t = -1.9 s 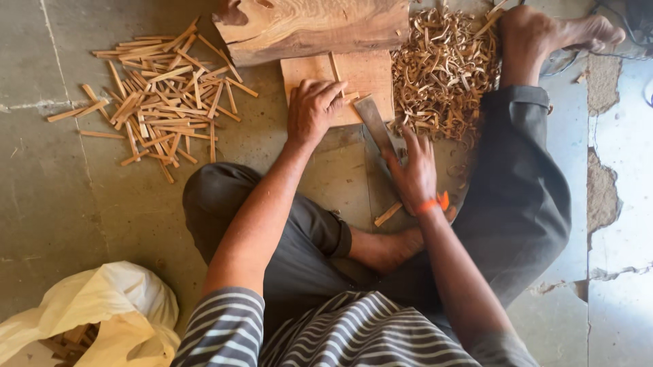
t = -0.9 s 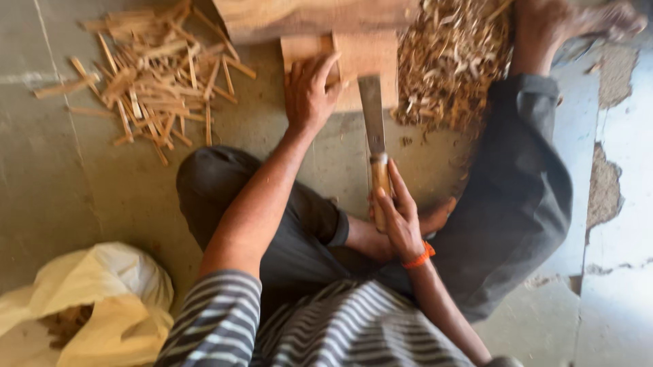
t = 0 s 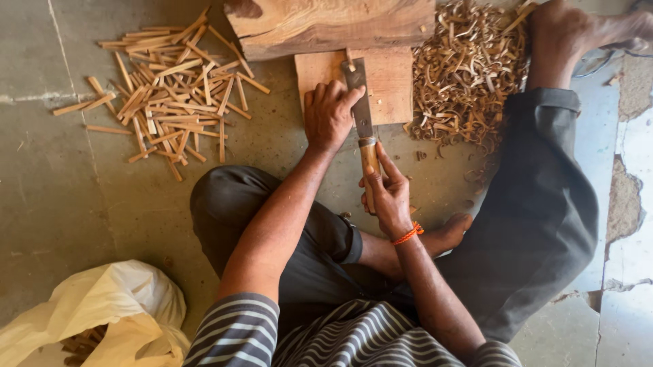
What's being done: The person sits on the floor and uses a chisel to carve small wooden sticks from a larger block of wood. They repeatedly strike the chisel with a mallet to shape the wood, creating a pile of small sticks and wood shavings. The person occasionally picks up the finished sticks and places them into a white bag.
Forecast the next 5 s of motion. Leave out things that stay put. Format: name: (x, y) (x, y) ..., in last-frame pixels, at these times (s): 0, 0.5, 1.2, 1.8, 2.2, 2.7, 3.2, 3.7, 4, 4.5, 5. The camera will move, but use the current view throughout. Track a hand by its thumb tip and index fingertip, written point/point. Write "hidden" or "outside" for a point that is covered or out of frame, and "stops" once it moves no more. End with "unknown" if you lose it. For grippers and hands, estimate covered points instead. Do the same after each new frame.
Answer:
flat chisel with wooden handle: (365, 136) (364, 125) (401, 163) (392, 162) (382, 166) (371, 132) (394, 158) (379, 153) (376, 143) (387, 133) (395, 134)
thin wooden stick: (349, 57) (349, 64) (350, 74) (350, 70) (352, 73) (351, 72) (350, 70) (353, 66) (352, 63) (359, 80) (353, 72)
left hand: (352, 96)/(359, 90) (353, 103)/(362, 93) (360, 106)/(352, 88) (362, 105)/(355, 85) (358, 99)/(364, 95) (358, 102)/(364, 91) (362, 101)/(357, 86) (358, 99)/(366, 96) (356, 101)/(362, 98) (361, 101)/(359, 93) (355, 104)/(362, 95)
right hand: (367, 167)/(378, 143) (367, 163)/(377, 138) (402, 207)/(412, 176) (398, 212)/(405, 182) (391, 213)/(396, 186) (377, 172)/(381, 147) (400, 202)/(406, 174) (387, 200)/(395, 174) (384, 188)/(391, 162) (389, 172)/(397, 148) (400, 177)/(410, 152)

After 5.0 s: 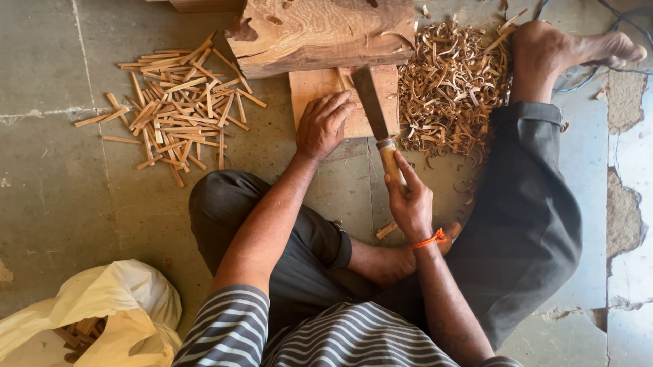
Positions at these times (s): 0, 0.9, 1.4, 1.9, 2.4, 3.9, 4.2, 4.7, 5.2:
flat chisel with wooden handle: (384, 139) (371, 170) (363, 144) (360, 140) (398, 150) (377, 142) (378, 143) (393, 148) (394, 163)
thin wooden stick: (343, 82) (345, 82) (344, 76) (345, 82) (346, 88) (354, 90) (348, 82) (344, 84) (334, 83)
left hand: (345, 112)/(351, 102) (346, 106)/(351, 108) (346, 115)/(354, 109) (347, 111)/(352, 104) (355, 113)/(352, 112) (358, 112)/(348, 103) (360, 120)/(350, 101) (369, 114)/(355, 90) (348, 103)/(343, 91)
right hand: (389, 179)/(398, 155) (377, 203)/(386, 179) (372, 183)/(378, 161) (365, 172)/(372, 152) (400, 186)/(407, 164) (382, 178)/(389, 157) (386, 179)/(392, 158) (398, 186)/(405, 165) (398, 199)/(405, 177)

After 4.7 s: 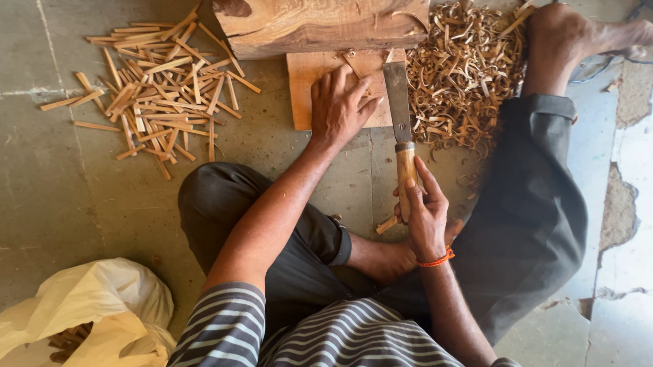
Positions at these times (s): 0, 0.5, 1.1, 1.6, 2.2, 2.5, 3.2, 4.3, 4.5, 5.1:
flat chisel with wooden handle: (404, 141) (404, 156) (390, 149) (372, 163) (370, 131) (371, 140) (417, 134) (475, 130) (469, 134) (441, 130)
short flat wooden stick: (387, 224) (387, 224) (387, 224) (387, 224) (387, 224) (387, 224) (387, 224) (387, 224) (387, 224) (395, 197)
left hand: (378, 101)/(364, 75) (356, 88)/(351, 75) (351, 101)/(346, 82) (348, 98)/(354, 82) (352, 102)/(351, 87) (352, 104)/(353, 97) (311, 67)/(314, 60) (394, 78)/(381, 59) (410, 46)/(389, 7) (383, 193)/(379, 190)
right hand: (408, 182)/(416, 158) (406, 195)/(414, 171) (394, 193)/(402, 167) (381, 206)/(388, 180) (375, 171)/(383, 147) (374, 176)/(381, 152) (410, 173)/(425, 148) (468, 172)/(479, 151) (461, 178)/(473, 156) (435, 171)/(445, 150)

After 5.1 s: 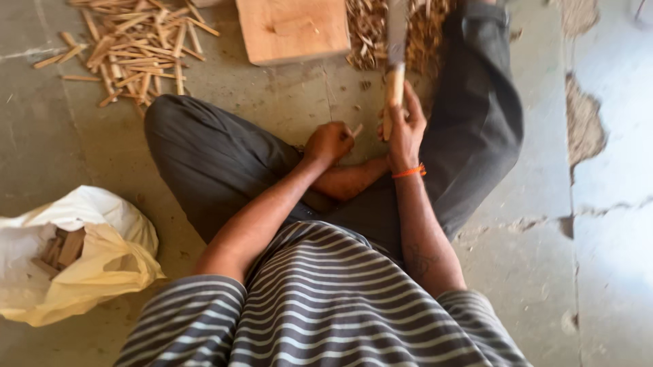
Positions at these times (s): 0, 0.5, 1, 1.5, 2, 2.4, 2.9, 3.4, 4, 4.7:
flat chisel with wooden handle: (395, 63) (368, 75) (364, 71) (367, 55) outside outside outside outside outside outside
short flat wooden stick: (355, 131) (285, 78) (274, 66) (252, 35) outside outside outside outside outside hidden
left hand: (352, 141)/(348, 139) (300, 88)/(299, 72) (286, 86)/(282, 58) (280, 74)/(273, 52) outside outside outside outside outside outside
right hand: (392, 104)/(402, 85) (371, 103)/(376, 85) (368, 101)/(374, 84) (376, 97)/(390, 62) outside outside outside outside outside outside

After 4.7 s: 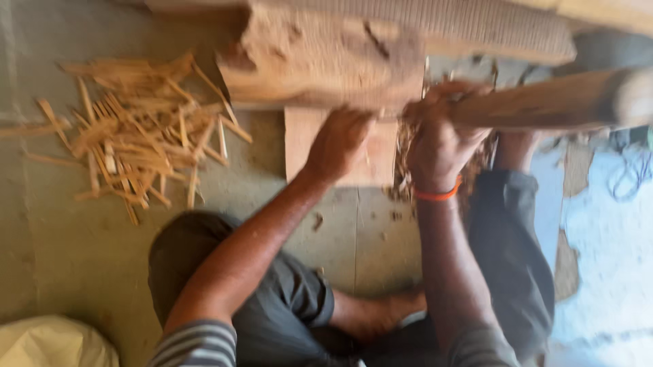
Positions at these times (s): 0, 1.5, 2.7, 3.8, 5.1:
flat chisel with wooden handle: (485, 108) (501, 125) (434, 182) (383, 211) (378, 232)
short flat wooden stick: hidden (378, 125) (366, 137) (357, 137) (352, 136)
left hand: (367, 115)/(380, 99) (378, 127)/(385, 110) (368, 135)/(376, 126) (359, 166)/(362, 150) (349, 155)/(367, 147)
right hand: (435, 99)/(450, 90) (457, 101)/(467, 99) (401, 162)/(404, 159) (393, 235)/(404, 213) (377, 280)/(389, 248)

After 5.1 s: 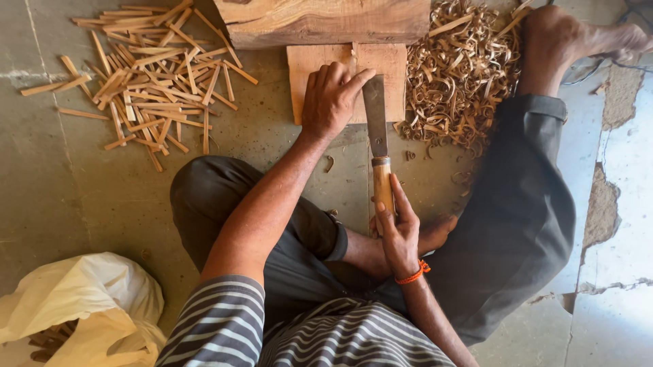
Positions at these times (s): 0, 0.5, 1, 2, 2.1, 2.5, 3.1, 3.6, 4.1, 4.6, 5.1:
flat chisel with wooden handle: (380, 155) (377, 131) (363, 116) (397, 152) (394, 153) (390, 154) (387, 160) (381, 157) (373, 141) (372, 128) (373, 117)
short flat wooden stick: (354, 59) (357, 35) (347, 37) (351, 56) (347, 56) (346, 56) (352, 55) (356, 54) (354, 49) (354, 45) hidden
left hand: (353, 82)/(369, 68) (357, 88)/(371, 73) (346, 86)/(363, 72) (360, 92)/(357, 71) (358, 92)/(359, 72) (354, 90)/(360, 72) (356, 84)/(361, 55) (353, 83)/(362, 62) (351, 77)/(361, 78) (351, 79)/(363, 77) (356, 81)/(360, 68)
right hand: (378, 203)/(393, 174) (378, 191)/(391, 162) (367, 173)/(379, 145) (397, 196)/(406, 171) (395, 196)/(406, 172) (389, 195)/(400, 171) (393, 208)/(401, 182) (388, 205)/(395, 181) (377, 188)/(386, 164) (377, 177)/(385, 153) (384, 161)/(386, 142)

